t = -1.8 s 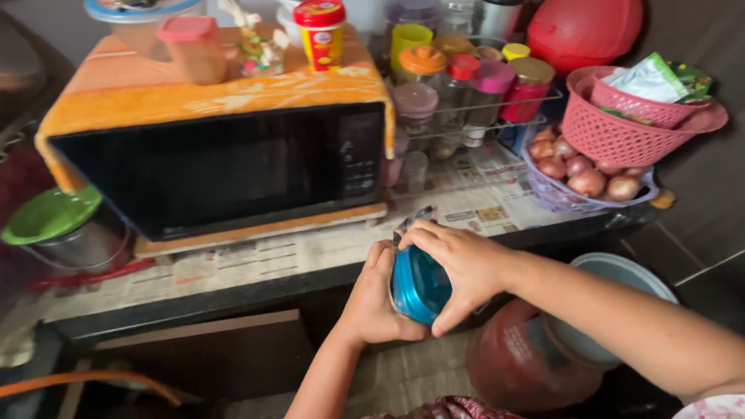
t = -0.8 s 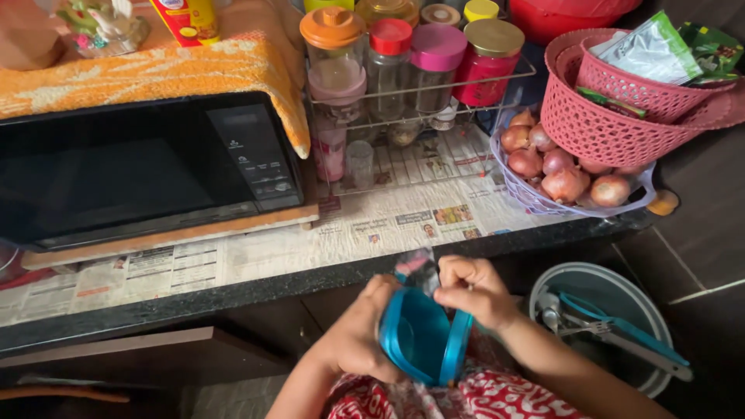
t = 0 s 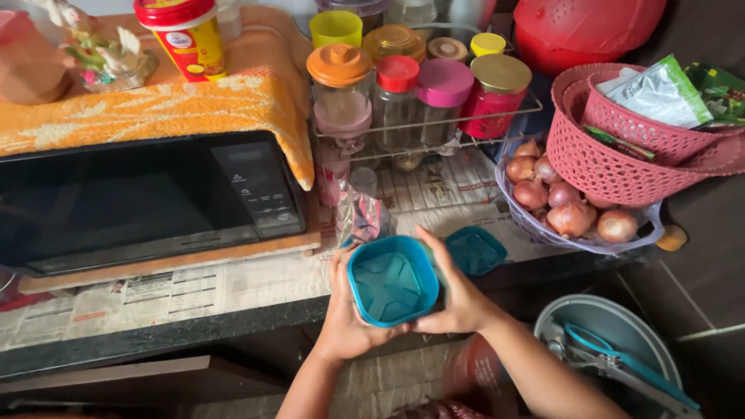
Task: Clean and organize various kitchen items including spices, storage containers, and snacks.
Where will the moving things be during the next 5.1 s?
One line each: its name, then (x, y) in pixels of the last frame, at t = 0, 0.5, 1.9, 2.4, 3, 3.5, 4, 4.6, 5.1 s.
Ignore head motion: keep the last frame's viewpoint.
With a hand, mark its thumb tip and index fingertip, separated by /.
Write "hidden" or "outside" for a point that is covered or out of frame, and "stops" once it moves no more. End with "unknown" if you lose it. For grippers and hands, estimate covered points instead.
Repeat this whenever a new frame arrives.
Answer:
small square blue container: (392, 282) (409, 247) (395, 268) stops
Little Hearts biscuit packet: (362, 219) (339, 239) (397, 344) (376, 313) outside outside outside outside (370, 348)
left hand: (408, 330)/(361, 249) (374, 311)/(330, 249) (392, 297)/(385, 287) (366, 303)/(359, 300) (346, 364)/(358, 357) (336, 415)/(338, 411) outside (339, 410)/(347, 391) (348, 321)/(357, 296)
right hand: (418, 315)/(425, 232) (406, 283)/(448, 217) (417, 316)/(426, 303) (387, 304)/(399, 296) (369, 380)/(373, 377) (361, 415)/(357, 399) outside (386, 384)/(384, 380) (387, 312)/(378, 306)

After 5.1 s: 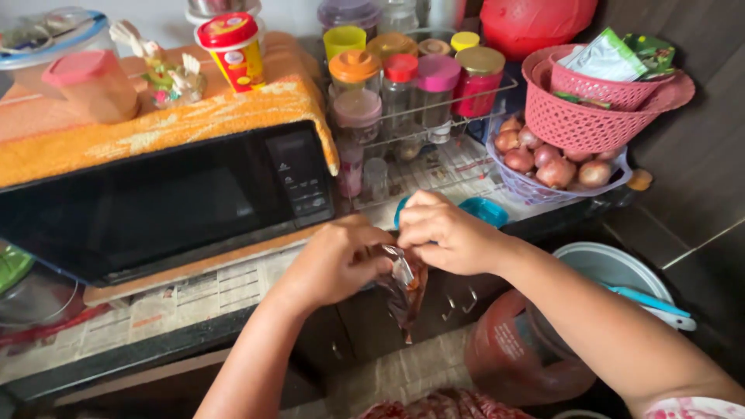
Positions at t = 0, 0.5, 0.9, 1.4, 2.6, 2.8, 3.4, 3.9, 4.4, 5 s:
small square blue container: (404, 212) (404, 212) (404, 212) (404, 212) (422, 214) (426, 217) (421, 223) (417, 242) (376, 305) (349, 390)
Little Hearts biscuit packet: (405, 285) (378, 231) (398, 229) (446, 185) (462, 192) (463, 189) (445, 187) (437, 210) (393, 275) (372, 373)
left hand: (384, 265)/(388, 244) (346, 219)/(349, 213) (366, 234)/(377, 220) (410, 208)/(419, 190) (444, 235)/(388, 202) (440, 240)/(391, 202) (439, 243)/(378, 206) (436, 261)/(371, 223) (398, 323)/(336, 274) (379, 399)/(313, 357)
right hand: (415, 255)/(406, 251) (416, 223)/(419, 219) (422, 246)/(398, 256) (478, 193)/(464, 173) (493, 191)/(487, 167) (495, 182)/(486, 155) (476, 158)/(463, 143) (470, 180)/(463, 166) (434, 246)/(433, 241) (427, 344)/(425, 337)

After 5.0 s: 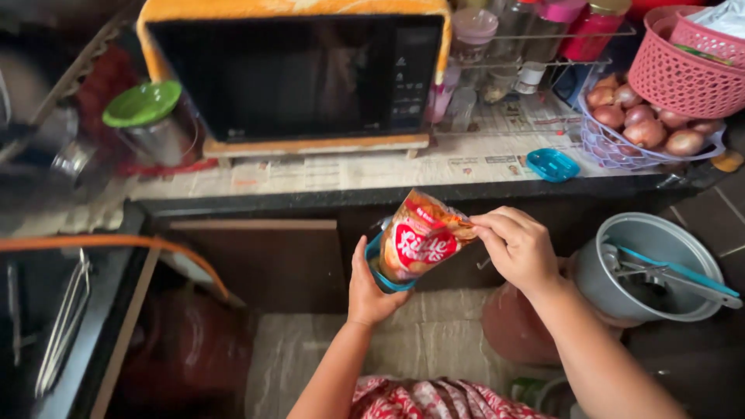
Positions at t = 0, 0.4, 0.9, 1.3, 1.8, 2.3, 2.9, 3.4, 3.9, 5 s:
small square blue container: (389, 265) (403, 301) (411, 325) (401, 298) (394, 212) (436, 168) (459, 180) stops
blue lid with orange handle: (552, 164) (552, 164) (552, 164) (552, 164) (552, 164) (552, 164) (540, 175) (475, 145) (460, 169) (461, 175)
Little Hearts biscuit packet: (421, 240) (452, 284) (481, 301) (470, 260) (559, 397) hidden hidden hidden hidden hidden
left hand: (410, 286)/(360, 237) (431, 324)/(365, 279) (438, 353)/(369, 303) (425, 328)/(359, 281) (408, 241)/(356, 189) (445, 193)/(406, 142) (455, 211)/(428, 150) (442, 199)/(430, 170) (443, 170)/(430, 173) (452, 179)/(420, 164)
right hand: (477, 224)/(476, 218) (520, 274)/(521, 273) (548, 303)/(552, 302) (536, 274)/(541, 273) outside/(565, 417) outside (520, 178)/(550, 146) (489, 164)/(488, 124) (478, 192)/(474, 149) (472, 208)/(464, 149)

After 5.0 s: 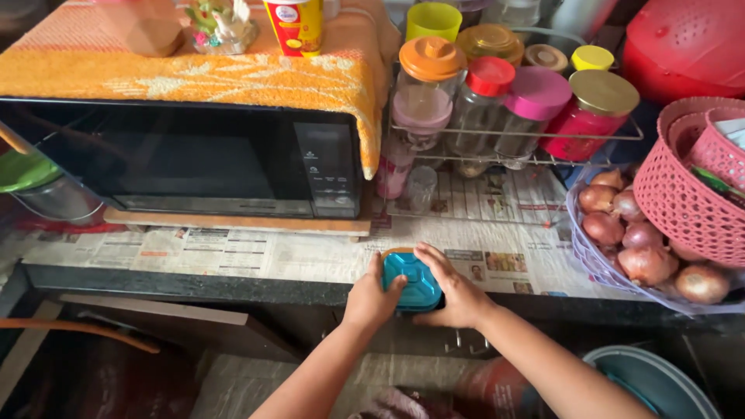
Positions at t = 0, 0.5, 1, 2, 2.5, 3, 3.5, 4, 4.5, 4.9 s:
small square blue container: (411, 286) (366, 265) outside outside outside outside outside outside outside outside
blue lid with orange handle: (411, 278) (370, 253) outside outside outside outside outside outside outside outside
left hand: (403, 279)/(373, 252) (366, 250)/(349, 241) outside outside outside (216, 1)/outside (214, 23)/outside (205, 21)/outside (198, 9)/outside (64, 51)/(16, 2)
right hand: (418, 321)/(416, 251) (387, 301)/(380, 220) (125, 34)/outside outside (266, 17)/outside (265, 15)/outside (267, 15)/outside (273, 30)/outside outside (88, 65)/(34, 21)

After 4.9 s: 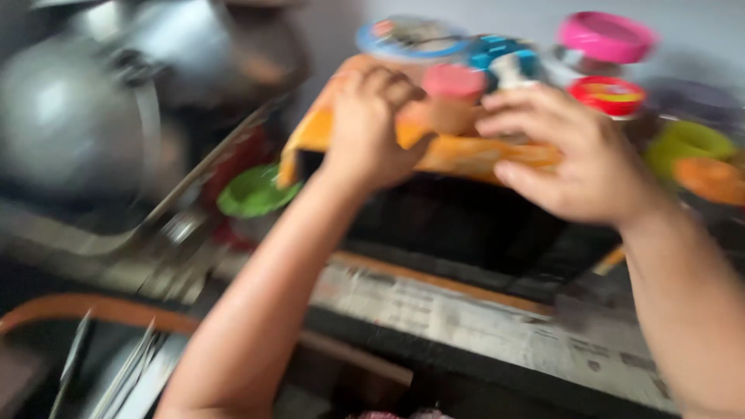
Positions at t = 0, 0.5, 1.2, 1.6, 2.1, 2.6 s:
steel wire tongs: (128, 375) (128, 375) (143, 397) outside outside outside
slim steel gas lighter: (72, 361) (72, 361) (85, 379) (64, 393) (110, 416) (321, 325)
left hand: (429, 138)/(420, 98) outside/(172, 417) outside outside outside (317, 347)/(310, 350)
right hand: (504, 171)/(487, 131) (326, 404)/(298, 389) outside/(113, 417) outside outside outside

